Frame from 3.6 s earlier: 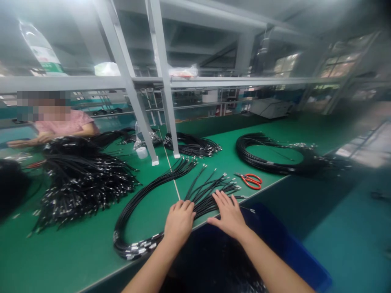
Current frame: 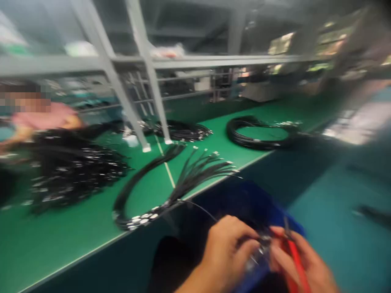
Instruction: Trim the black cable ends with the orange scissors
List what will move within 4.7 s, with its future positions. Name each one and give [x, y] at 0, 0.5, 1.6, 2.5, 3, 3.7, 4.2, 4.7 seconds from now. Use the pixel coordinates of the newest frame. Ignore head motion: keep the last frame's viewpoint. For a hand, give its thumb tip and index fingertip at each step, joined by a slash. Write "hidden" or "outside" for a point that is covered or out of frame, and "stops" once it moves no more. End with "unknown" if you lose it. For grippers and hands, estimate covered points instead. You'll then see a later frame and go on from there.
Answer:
orange-handled scissors: hidden [279, 234] [266, 234] [261, 226] [265, 226] [257, 230] [259, 242] [257, 240]
single black cable: [202, 209] [203, 205] [200, 203] [198, 199] [204, 201] [202, 201] [199, 198] [206, 197]
left hand: [260, 243]/[265, 243] [250, 231]/[253, 239] [246, 217]/[247, 226] [231, 213]/[245, 207] [240, 223]/[246, 221] [245, 223]/[245, 226] [235, 208]/[235, 212] [241, 214]/[242, 215]

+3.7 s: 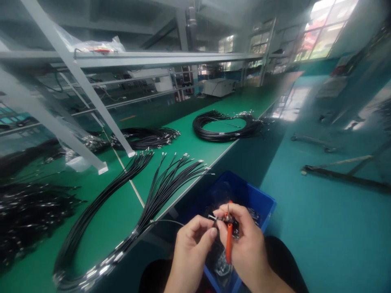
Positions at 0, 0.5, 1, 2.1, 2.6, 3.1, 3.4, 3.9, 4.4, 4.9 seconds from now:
orange-handled scissors: [229, 234] [233, 247] [231, 245] [234, 244] [237, 225] [233, 231] [226, 243] [240, 246] [236, 247] [247, 234]
single black cable: [171, 221] [168, 219] [176, 214] [178, 212] [181, 216] [178, 218] [174, 219] [170, 218] [170, 216] [177, 215]
left hand: [219, 229]/[220, 232] [208, 216]/[209, 219] [215, 219]/[216, 220] [215, 218]/[218, 220] [222, 225]/[226, 231] [220, 226]/[223, 234] [215, 224]/[217, 232] [209, 222]/[211, 229] [211, 223]/[213, 229] [222, 229]/[223, 237]
right hand: [221, 220]/[221, 210] [221, 240]/[221, 221] [215, 236]/[219, 240] [221, 242]/[225, 246] [222, 214]/[232, 205] [221, 220]/[230, 209] [222, 231]/[225, 219] [228, 249]/[222, 243] [221, 255]/[222, 248] [230, 223]/[235, 210]

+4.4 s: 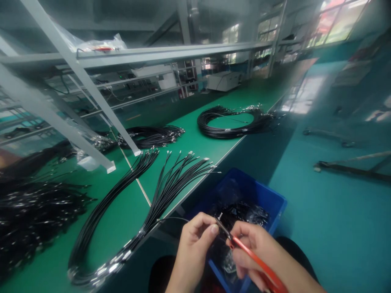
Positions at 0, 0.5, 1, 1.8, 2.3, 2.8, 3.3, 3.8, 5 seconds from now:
orange-handled scissors: [246, 251] [258, 238] [256, 239] [244, 240] [256, 255] [251, 250] [249, 254] [256, 232] [224, 240]
single black cable: [176, 217] [183, 216] [184, 212] [184, 213] [175, 214] [177, 213] [177, 213] [172, 212] hidden
left hand: [219, 225]/[220, 231] [230, 231]/[231, 240] [230, 230]/[232, 242] [229, 232]/[232, 241] [217, 226]/[214, 232] [219, 228]/[216, 233] [223, 229]/[221, 233] [169, 220]/[169, 216] [174, 213]/[175, 214]
right hand: [230, 259]/[231, 251] [239, 226]/[244, 212] [234, 225]/[243, 214] [236, 228]/[241, 217] [240, 250]/[239, 251] [234, 244]/[231, 254] [238, 262]/[241, 253] [235, 236]/[237, 223] [212, 229]/[214, 220]

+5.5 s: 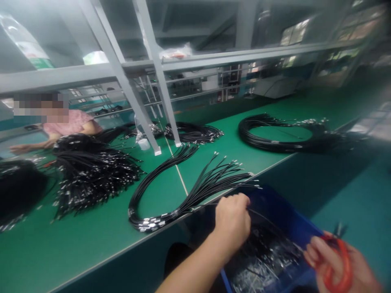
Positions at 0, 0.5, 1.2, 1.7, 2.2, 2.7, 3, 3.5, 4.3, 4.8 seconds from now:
orange-handled scissors: [338, 259] [315, 272] [311, 268] [314, 275] [305, 256] [309, 245] [312, 242] [325, 254] [313, 249] [300, 249]
single black cable: [257, 215] [218, 227] [228, 235] [230, 240] [211, 221] [213, 217] [214, 218] [217, 220] stops
left hand: [244, 212]/[248, 208] [281, 251]/[283, 258] [179, 210]/[176, 211] [184, 212]/[183, 202] [278, 245]/[282, 249] [279, 230]/[283, 235] [282, 230]/[286, 235] [280, 237]/[284, 246] [280, 241]/[281, 251] [279, 236]/[278, 237]
right hand: [309, 241]/[320, 238] [292, 254]/[303, 241] [289, 249]/[297, 240] [289, 249]/[297, 240] [289, 237]/[297, 230] [290, 225]/[297, 219] [292, 223]/[300, 218] [302, 231]/[313, 224] [293, 229]/[303, 223] [282, 230]/[288, 223]

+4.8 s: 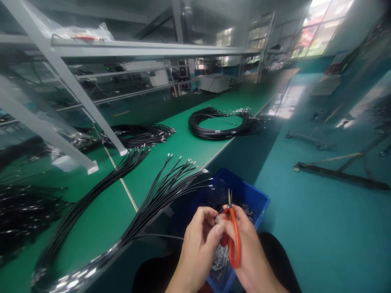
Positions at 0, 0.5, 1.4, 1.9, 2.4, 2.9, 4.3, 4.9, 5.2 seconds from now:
orange-handled scissors: [233, 228] [232, 229] [233, 225] [235, 226] [223, 234] [230, 246] [229, 245] [232, 242] [240, 227]
single black cable: [164, 236] [158, 237] [157, 236] [157, 238] [155, 239] [150, 236] [157, 232] [160, 231] [161, 232]
left hand: [219, 223]/[219, 224] [214, 218]/[215, 225] [215, 226]/[217, 226] [217, 226]/[214, 234] [217, 227]/[214, 233] [206, 216]/[205, 218] [212, 217]/[210, 218] [212, 217]/[214, 217] [217, 224]/[219, 230]
right hand: [220, 217]/[225, 207] [219, 221]/[221, 212] [219, 214]/[222, 213] [218, 213]/[229, 204] [217, 221]/[220, 210] [216, 241]/[221, 227] [217, 239]/[215, 243] [217, 243]/[224, 233] [227, 216]/[234, 206]

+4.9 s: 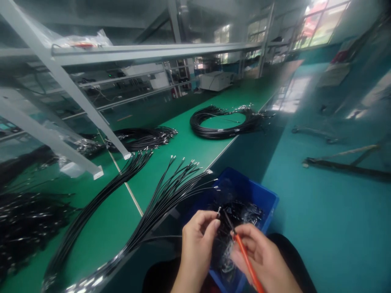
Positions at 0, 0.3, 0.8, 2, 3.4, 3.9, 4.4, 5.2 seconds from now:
orange-handled scissors: [241, 247] [249, 231] [249, 237] [250, 250] [248, 255] [245, 251] [246, 240] [249, 253]
left hand: [219, 220]/[221, 221] [224, 228]/[227, 234] [224, 230]/[227, 238] [215, 224]/[214, 230] [215, 227]/[214, 232] [216, 229]/[215, 234] [214, 226]/[213, 231] [212, 224]/[212, 230]
right hand: [225, 249]/[232, 237] [234, 220]/[242, 209] [229, 222]/[238, 211] [236, 255]/[234, 241] [234, 257]/[233, 257] [231, 241]/[231, 259] [227, 241]/[232, 225] [237, 265]/[232, 247]

